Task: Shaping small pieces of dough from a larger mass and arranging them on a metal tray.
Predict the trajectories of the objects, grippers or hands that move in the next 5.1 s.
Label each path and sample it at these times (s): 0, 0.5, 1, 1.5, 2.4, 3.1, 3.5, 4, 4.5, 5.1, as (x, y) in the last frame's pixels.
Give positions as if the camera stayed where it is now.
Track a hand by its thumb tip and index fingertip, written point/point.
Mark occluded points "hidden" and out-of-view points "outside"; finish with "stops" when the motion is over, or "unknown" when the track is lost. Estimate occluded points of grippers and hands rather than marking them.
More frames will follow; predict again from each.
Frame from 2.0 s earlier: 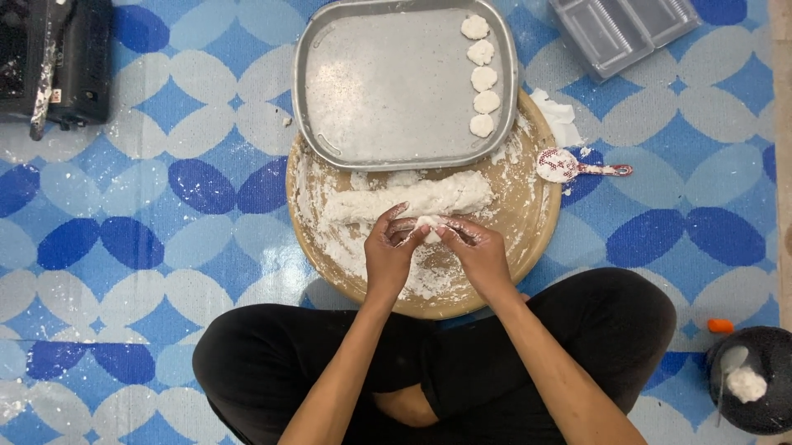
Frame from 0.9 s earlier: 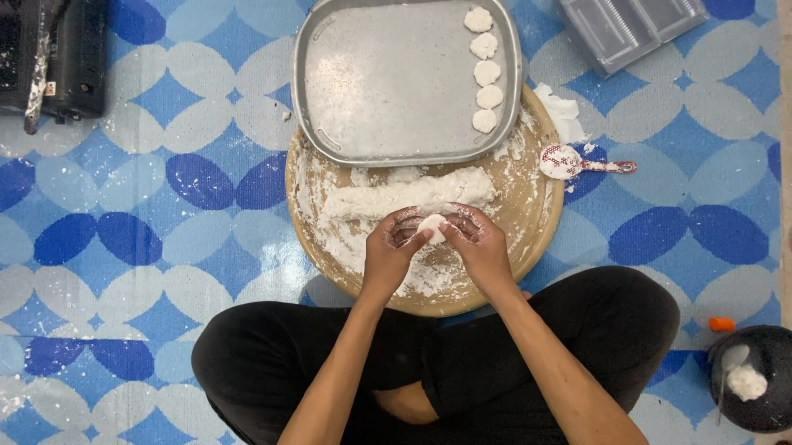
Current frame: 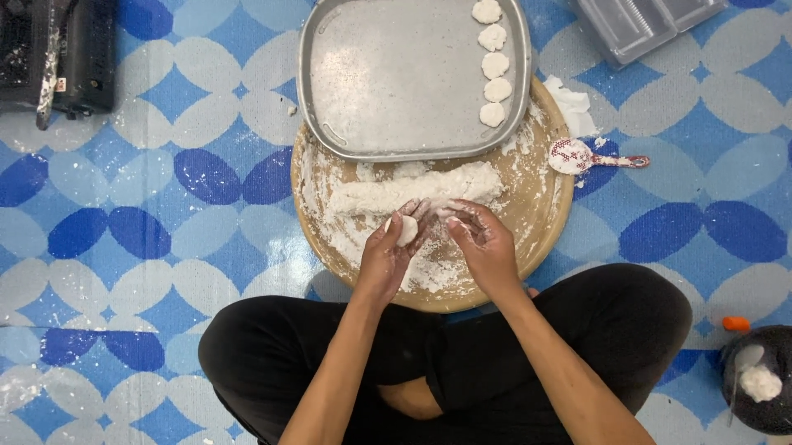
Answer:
small flat white dough disc: (406, 230) (428, 228) (434, 235) (426, 233) (427, 228) (430, 236) (428, 227) (426, 233) (428, 233) (443, 231)
left hand: (394, 212)/(413, 202) (421, 234)/(420, 222) (423, 237)/(422, 227) (424, 240)/(405, 214) (429, 236)/(410, 210) (437, 257)/(428, 228) (420, 234)/(419, 226) (421, 233)/(419, 227) (420, 233)/(416, 226) (405, 229)/(405, 227)
right hand: (451, 226)/(451, 203) (440, 227)/(440, 226) (443, 226)/(438, 224) (441, 232)/(451, 203) (434, 238)/(441, 212) (440, 240)/(447, 213) (435, 237)/(439, 222) (433, 236)/(435, 224) (434, 239)/(436, 222) (450, 234)/(452, 220)

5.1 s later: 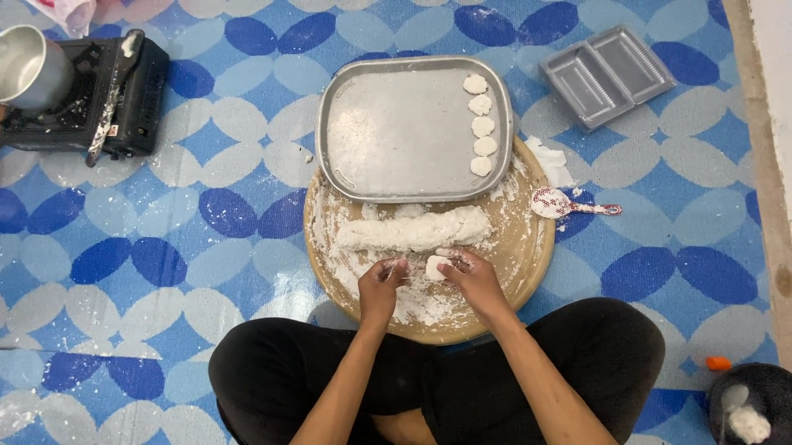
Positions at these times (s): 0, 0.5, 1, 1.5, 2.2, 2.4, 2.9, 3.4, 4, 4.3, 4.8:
small flat white dough disc: (437, 267) (437, 264) (436, 205) (440, 163) (432, 119) (436, 108) (437, 106) (432, 110) (441, 89) stops
left hand: (402, 265)/(402, 263) (415, 264)/(410, 261) (418, 198)/(414, 192) (446, 147)/(435, 147) (429, 118)/(422, 106) (436, 113)/(432, 90) (435, 106)/(432, 86) (431, 113)/(425, 98) (454, 238)/(456, 215) (471, 246)/(465, 207) (468, 252)/(463, 210)
right hand: (443, 269)/(445, 257) (439, 263)/(441, 256) (442, 200)/(449, 190) (447, 150)/(453, 146) (447, 113)/(442, 104) (451, 103)/(445, 92) (472, 98)/(475, 82) (481, 151)/(489, 151) (487, 226)/(494, 215) (491, 245)/(494, 225) (503, 244)/(499, 218)

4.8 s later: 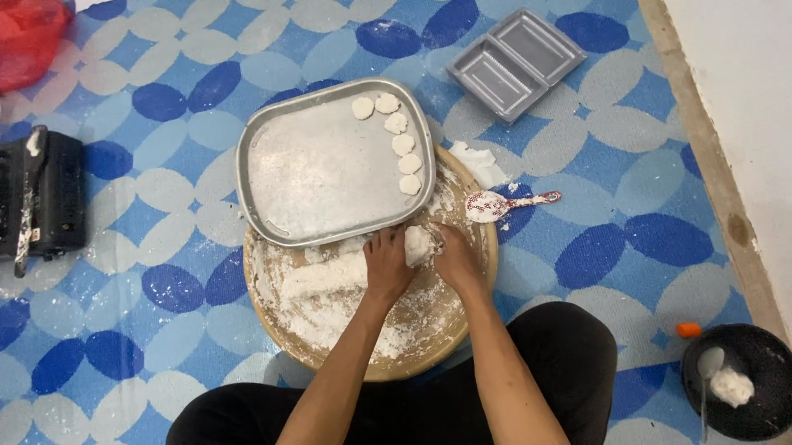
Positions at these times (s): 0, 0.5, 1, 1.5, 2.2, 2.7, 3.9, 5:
small white dough lump: hidden hidden hidden (429, 239) (446, 225) (436, 250) (447, 238) (377, 291)
left hand: (417, 269)/(402, 228) (423, 272)/(408, 228) (418, 266)/(407, 233) (418, 264)/(409, 230) (415, 260)/(407, 234) (416, 259)/(405, 225) (425, 260)/(421, 238) (389, 295)/(378, 278)
right hand: (443, 257)/(437, 230) (429, 249)/(417, 228) (418, 246)/(419, 235) (427, 257)/(431, 237) (434, 237)/(449, 224) (429, 266)/(436, 247) (434, 243)/(445, 240) (423, 273)/(434, 262)

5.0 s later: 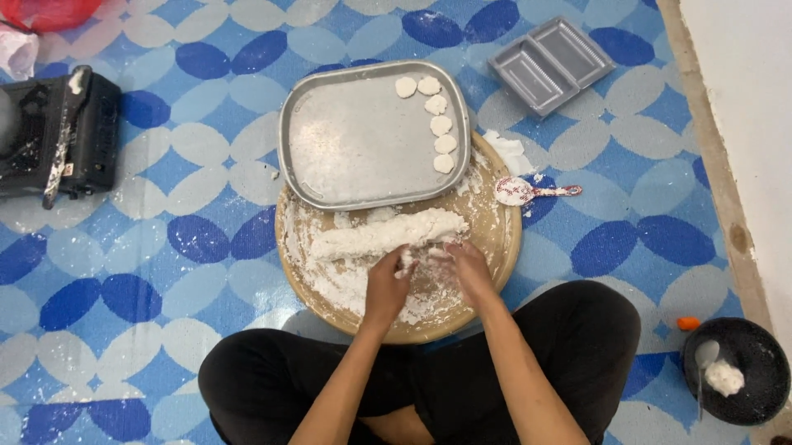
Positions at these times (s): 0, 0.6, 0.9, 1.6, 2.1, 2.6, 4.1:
small white dough lump: (406, 258) (372, 275) hidden hidden hidden hidden (300, 240)
left hand: (417, 263)/(407, 247) (386, 279)/(370, 262) (396, 295)/(388, 268) (390, 297)/(370, 266) (381, 301)/(370, 267) (382, 316)/(373, 286) (312, 236)/(303, 231)
right hand: (450, 246)/(457, 239) (436, 285)/(446, 253) (413, 292)/(420, 256) (405, 300)/(388, 269) (408, 288)/(383, 269) (411, 326)/(402, 293) (347, 306)/(334, 292)

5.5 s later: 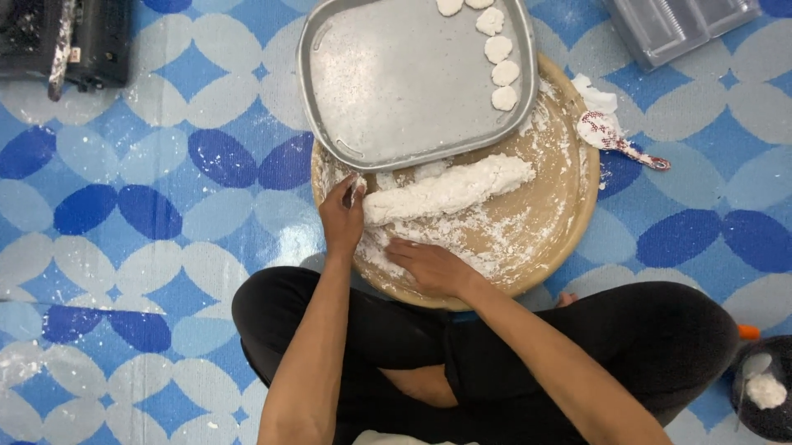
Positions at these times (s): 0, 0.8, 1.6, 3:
small white dough lump: (356, 185) (353, 190) (355, 193) (458, 240)
left hand: (360, 187)/(355, 175) (354, 191)/(352, 179) (360, 196)/(353, 184) (452, 255)/(439, 235)
right hand: (408, 271)/(388, 255) (441, 281)/(432, 275) (457, 278)/(460, 243) (461, 257)/(466, 235)

